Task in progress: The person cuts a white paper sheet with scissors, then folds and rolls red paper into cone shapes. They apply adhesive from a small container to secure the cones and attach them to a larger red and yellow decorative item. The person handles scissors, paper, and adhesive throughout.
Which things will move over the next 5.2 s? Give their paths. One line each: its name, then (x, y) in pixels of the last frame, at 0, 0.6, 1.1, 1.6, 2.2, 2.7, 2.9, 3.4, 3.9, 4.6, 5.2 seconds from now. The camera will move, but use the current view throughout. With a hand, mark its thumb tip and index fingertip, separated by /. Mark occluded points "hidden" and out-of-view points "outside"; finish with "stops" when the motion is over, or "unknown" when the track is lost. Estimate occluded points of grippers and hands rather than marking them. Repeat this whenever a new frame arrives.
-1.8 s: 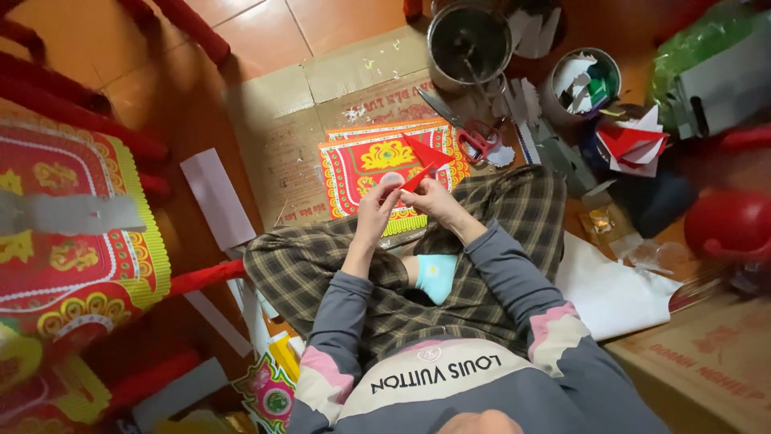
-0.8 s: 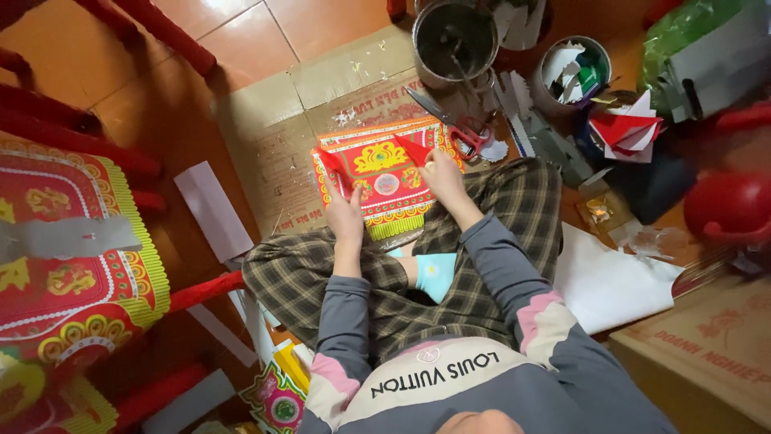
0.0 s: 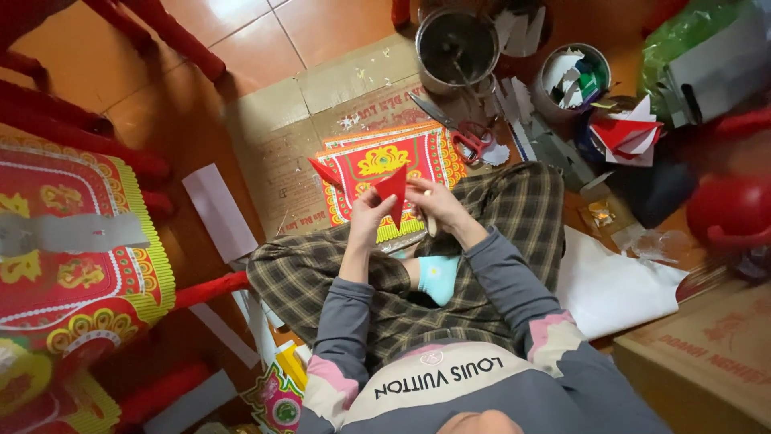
red paper cone: (393, 190) (397, 195) (391, 195) (394, 201) (399, 180) (393, 176) (408, 179) (409, 188) (380, 183) (371, 180) (338, 184)
small cream stapler: (430, 221) (428, 219) (423, 224) hidden hidden (412, 176) (406, 195) hidden hidden (469, 169) (469, 169)
thin glue applicator stick: (466, 80) (466, 80) (466, 80) (466, 80) (466, 80) (466, 80) (466, 80) (466, 80) (466, 80) (442, 70) (432, 127)
left hand: (401, 198)/(393, 189) (388, 195)/(388, 193) (396, 196)/(392, 187) (390, 194)/(390, 169) (394, 191)/(395, 195) (385, 188)/(383, 190) (392, 191)/(391, 186) (408, 198)/(407, 182) (383, 192)/(381, 183) (375, 183)/(378, 180) (350, 193)/(344, 180)
right hand: (402, 194)/(405, 180) (411, 183)/(410, 182) (398, 203)/(398, 198) (394, 212)/(394, 205) (394, 195)/(395, 162) (410, 179)/(407, 160) (396, 199)/(396, 189) (404, 212)/(405, 208) (442, 178)/(440, 164) (465, 113)/(457, 94) (448, 142)/(438, 133)

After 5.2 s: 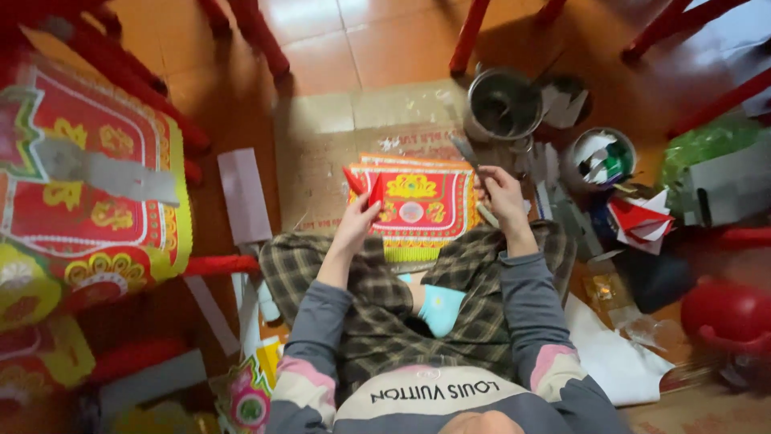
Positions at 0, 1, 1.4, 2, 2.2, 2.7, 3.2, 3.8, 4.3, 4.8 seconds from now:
red paper cone: (376, 192) (395, 196) (399, 199) (402, 198) (405, 199) (403, 199) (411, 209) (417, 205) (402, 198) (405, 198)
thin glue applicator stick: (473, 163) (523, 126) (515, 128) stops
small white paper strip: hidden hidden hidden hidden hidden (612, 280) (583, 231) (435, 211) hidden hidden
left hand: (385, 202)/(381, 190) (400, 207)/(396, 195) (403, 211)/(396, 195) (408, 211)/(401, 195) (411, 211)/(404, 195) (408, 211)/(403, 194) (417, 221)/(413, 200) (422, 225)/(418, 198) (416, 212)/(403, 195) (419, 214)/(406, 196)
right hand: (488, 180)/(480, 169) (542, 148)/(548, 131) (610, 230)/(610, 227) (614, 282)/(620, 278) (609, 284)/(612, 279) (626, 285)/(632, 280) (585, 239)/(591, 233) (437, 215)/(438, 214) (448, 262)/(430, 265) (439, 274)/(445, 279)

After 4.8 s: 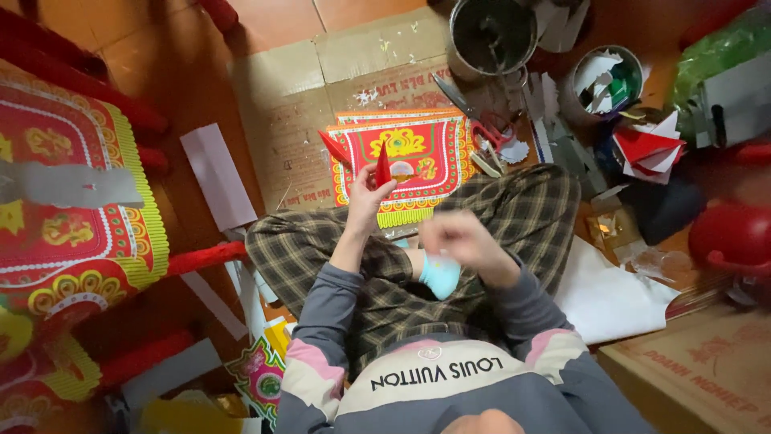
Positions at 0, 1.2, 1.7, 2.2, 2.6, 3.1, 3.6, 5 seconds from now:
red paper cone: (382, 166) (384, 167) (389, 170) (363, 165) (348, 159) (355, 160) (358, 162) (365, 166)
red-handled scissors: (473, 121) (473, 121) (473, 121) (472, 114) (437, 155) (400, 196) (399, 198) (465, 118)
small white paper strip: hidden (420, 180) (411, 179) (388, 169) (373, 162) (385, 167) (388, 170) (399, 165)
left hand: (399, 182)/(384, 163) (402, 179)/(391, 169) (410, 187)/(395, 177) (387, 177)/(373, 169) (372, 171)/(357, 164) (381, 172)/(365, 164) (382, 175)/(367, 169) (391, 177)/(380, 173)
right hand: (423, 253)/(430, 258) (413, 187)/(417, 181) (413, 184)/(419, 162) (484, 130)/(479, 110) (428, 172)/(433, 166) (398, 217)/(394, 206) (393, 219)/(391, 204) (421, 165)/(412, 155)

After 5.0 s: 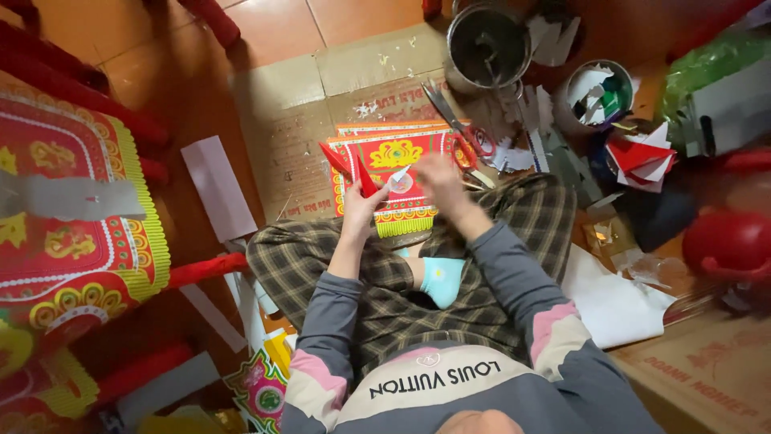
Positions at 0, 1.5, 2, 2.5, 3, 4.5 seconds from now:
red paper cone: (365, 177) (390, 184) (393, 186) (392, 186) (391, 188) (407, 225)
left hand: (390, 188)/(380, 185) (407, 204)/(405, 197) (407, 203)/(404, 201) (400, 191)/(398, 196) (396, 191)/(396, 194) (353, 167)/(329, 148)
right hand: (420, 176)/(411, 167) (392, 191)/(395, 182) (392, 186)/(393, 179) (393, 187)/(393, 184) (391, 186)/(394, 191) (406, 173)/(423, 141)

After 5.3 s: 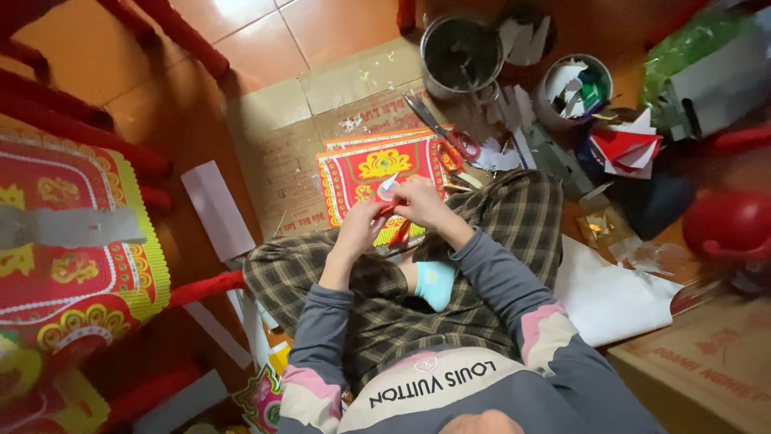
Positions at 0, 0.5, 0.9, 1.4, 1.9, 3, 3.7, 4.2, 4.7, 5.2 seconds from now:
red paper cone: (385, 210) (377, 180) (360, 175) (350, 178) (342, 177) (355, 169) (357, 170) (382, 179) (386, 185) (386, 186)
thin glue applicator stick: (470, 82) (470, 82) (447, 72) (447, 94) (387, 194) (468, 77) (477, 79) stops
left hand: (391, 218)/(393, 207) (374, 189)/(379, 180) (360, 181)/(364, 173) (357, 188)/(355, 174) (354, 187)/(343, 170) (359, 183)/(360, 172) (361, 185)/(360, 173) (380, 194)/(381, 181) stops
right hand: (393, 210)/(397, 207) (446, 108)/(451, 103) (466, 114)/(464, 98) (463, 126)/(454, 116) (430, 211)/(418, 202) (433, 129)/(433, 115) (386, 184)/(388, 182) (390, 180)/(389, 182) (391, 182)/(392, 188) (393, 184)/(389, 181)

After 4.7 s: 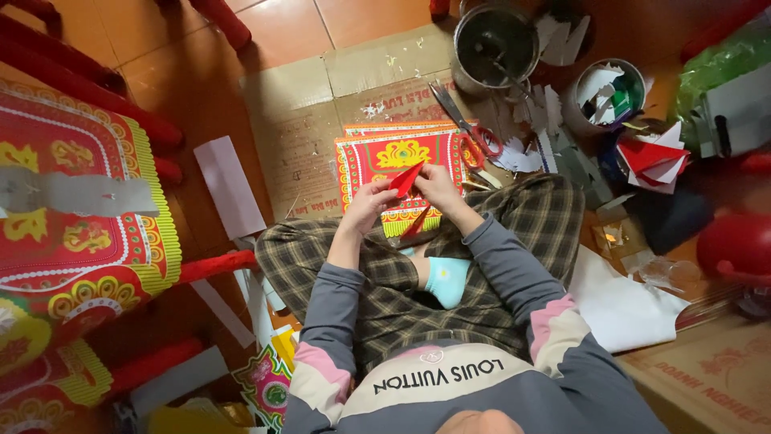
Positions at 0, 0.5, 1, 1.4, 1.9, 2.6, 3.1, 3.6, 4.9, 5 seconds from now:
red paper cone: (405, 180) (404, 180) (400, 174) (395, 172) (405, 181) (405, 182) (406, 183) (404, 182) (425, 193) (423, 197)
left hand: (399, 191)/(402, 181) (397, 188)/(399, 180) (390, 179)/(391, 173) (393, 182)/(392, 170) (406, 195)/(405, 177) (403, 191)/(405, 190) (403, 192)/(405, 192) (403, 192)/(405, 189) (424, 229)/(428, 217) (416, 227)/(427, 219)
right hand: (407, 176)/(408, 182) (410, 178)/(406, 175) (407, 173)/(407, 173) (415, 174)/(418, 168) (412, 177)/(434, 132) (409, 187)/(420, 136) (408, 188)/(417, 138) (408, 187)/(417, 139) (444, 152)/(435, 135) (468, 128)/(460, 114)

